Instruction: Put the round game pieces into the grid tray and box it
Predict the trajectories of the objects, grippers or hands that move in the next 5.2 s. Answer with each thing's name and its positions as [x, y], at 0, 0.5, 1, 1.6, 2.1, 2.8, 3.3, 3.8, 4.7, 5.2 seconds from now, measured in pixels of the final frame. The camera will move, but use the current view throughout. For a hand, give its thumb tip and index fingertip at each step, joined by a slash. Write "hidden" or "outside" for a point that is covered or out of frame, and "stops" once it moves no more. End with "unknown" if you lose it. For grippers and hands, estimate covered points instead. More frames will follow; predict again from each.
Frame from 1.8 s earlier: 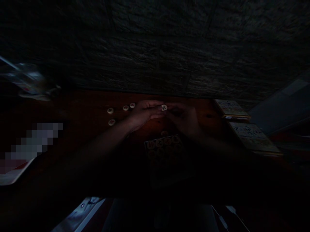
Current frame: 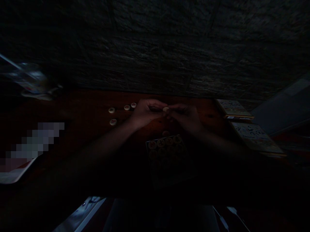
round wooden game piece: [166, 110] [167, 110] [167, 108] [166, 108] [166, 109] [184, 136] [183, 154] [182, 153] stops
round wooden game piece: [127, 108] [127, 108] [127, 108] [127, 108] [127, 108] [127, 108] [127, 108] [127, 108] [127, 108] [137, 106]
left hand: [170, 114]/[168, 107] [172, 110]/[169, 108] [171, 112]/[168, 107] [169, 107]/[168, 105] [169, 109]/[169, 107] [175, 116]/[176, 118] [177, 119]/[177, 120] [177, 118]/[176, 120] [123, 70]/[126, 72] [129, 108]/[127, 109]
right hand: [164, 109]/[165, 110] [165, 108]/[165, 112] [164, 110]/[166, 106] [165, 111]/[164, 107] [167, 114]/[164, 107] [183, 137]/[181, 134] [188, 161]/[183, 158] [190, 161]/[181, 158] [160, 105]/[158, 106] [159, 106]/[156, 107]

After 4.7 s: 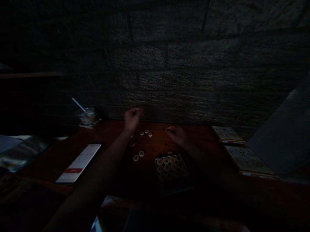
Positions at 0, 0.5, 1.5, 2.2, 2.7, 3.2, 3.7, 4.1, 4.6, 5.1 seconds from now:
round wooden game piece: [141, 133] [149, 132] [167, 129] [168, 135] stops
left hand: [142, 111]/[143, 112] [143, 135]/[142, 135] [172, 132]/[170, 128] [171, 139]/[171, 134] [171, 135]/[170, 134] [172, 138]/[170, 134] [173, 138]/[172, 136] [172, 140]/[171, 135] [171, 137]/[170, 133] [172, 135]/[171, 135]
right hand: [166, 132]/[164, 133] [165, 133]/[163, 133] [166, 129]/[166, 133] [166, 134]/[169, 137] stops

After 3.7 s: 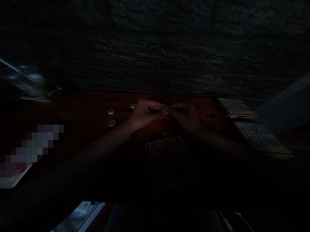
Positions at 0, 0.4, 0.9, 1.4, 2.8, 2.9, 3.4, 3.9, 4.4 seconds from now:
left hand: [171, 114]/[169, 110] [170, 117]/[168, 109] [169, 112]/[166, 107] [170, 110]/[169, 109] [168, 109]/[166, 108] stops
right hand: [163, 106]/[165, 113] [162, 110]/[165, 112] [162, 111]/[164, 108] [163, 107]/[165, 111] [161, 108]/[165, 109] stops

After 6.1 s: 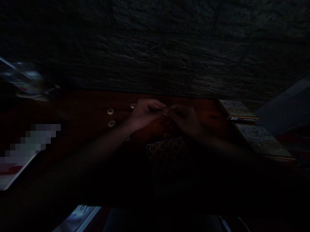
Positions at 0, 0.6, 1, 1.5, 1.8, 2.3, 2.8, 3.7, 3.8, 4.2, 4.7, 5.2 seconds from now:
right hand: [163, 108]/[165, 114] [162, 112]/[162, 109] [163, 109]/[163, 111] [162, 109]/[165, 114] [162, 110]/[164, 109] [163, 109]/[162, 109] [162, 110]/[165, 114] [163, 113]/[165, 108] [162, 112]/[164, 108] [163, 110]/[164, 108] [163, 111]/[163, 107] [164, 113]/[162, 106]

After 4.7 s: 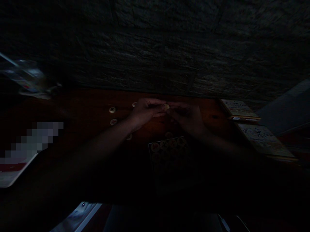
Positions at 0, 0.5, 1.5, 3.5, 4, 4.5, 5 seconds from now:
round wooden game piece: [167, 107] [168, 109] [174, 171] hidden hidden hidden hidden
left hand: [170, 106]/[168, 104] [170, 108]/[171, 106] [174, 117]/[174, 122] [170, 117]/[173, 121] [171, 117]/[173, 122] [171, 117]/[172, 122] [151, 85]/[155, 88]
right hand: [165, 110]/[165, 106] [166, 112]/[164, 105] [179, 175]/[171, 172] unknown

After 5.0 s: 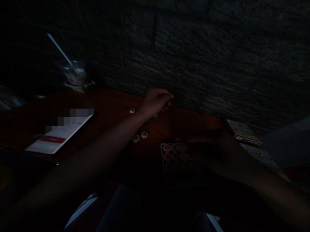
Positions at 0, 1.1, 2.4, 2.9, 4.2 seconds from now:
round wooden game piece: hidden [174, 112] [181, 118] stops
left hand: [171, 97]/[173, 100] [177, 115]/[177, 113] [186, 122]/[184, 116] stops
right hand: [184, 144]/[179, 153] [185, 118]/[180, 118] [181, 118]/[178, 119] stops

